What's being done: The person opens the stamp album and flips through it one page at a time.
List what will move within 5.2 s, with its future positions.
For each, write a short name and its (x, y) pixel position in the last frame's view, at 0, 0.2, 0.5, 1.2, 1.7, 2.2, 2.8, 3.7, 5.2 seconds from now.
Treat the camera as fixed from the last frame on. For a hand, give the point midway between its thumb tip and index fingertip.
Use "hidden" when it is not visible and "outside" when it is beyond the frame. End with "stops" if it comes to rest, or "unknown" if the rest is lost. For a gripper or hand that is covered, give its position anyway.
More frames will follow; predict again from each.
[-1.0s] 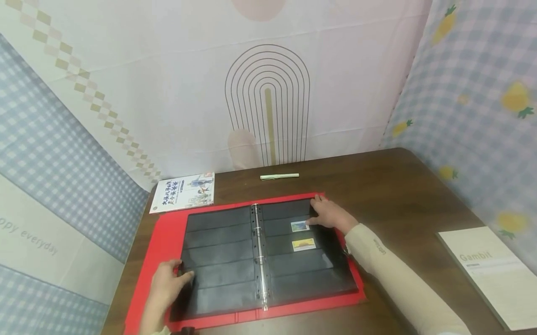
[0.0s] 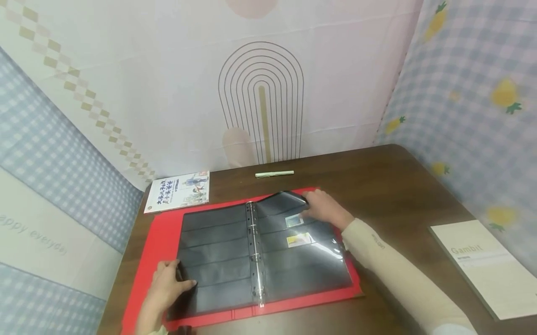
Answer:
black album page with two stamps: (300, 245) (299, 245) (299, 244) (298, 242) (297, 241) (294, 239) (290, 233) (277, 239) (243, 229)
left hand: (189, 270) (189, 270) (189, 269) (187, 265) (184, 263) (185, 261) (207, 231) (254, 205) (237, 208)
right hand: (303, 211) (301, 207) (302, 204) (301, 201) (297, 196) (292, 187) (283, 176) (256, 178) (262, 182)

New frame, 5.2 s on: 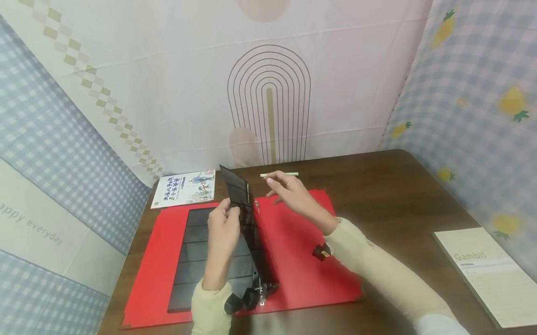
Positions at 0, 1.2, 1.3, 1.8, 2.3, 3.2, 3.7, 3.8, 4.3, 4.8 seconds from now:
black album page with two stamps: (248, 226) (231, 236) (230, 237) (224, 238) (218, 237) (215, 250) (214, 253) (214, 252) (214, 254) (219, 259)
left hand: (241, 205) (219, 202) (218, 202) (207, 207) (201, 205) (186, 223) (183, 235) (183, 236) (183, 244) (186, 254)
right hand: (267, 181) (310, 209) stops

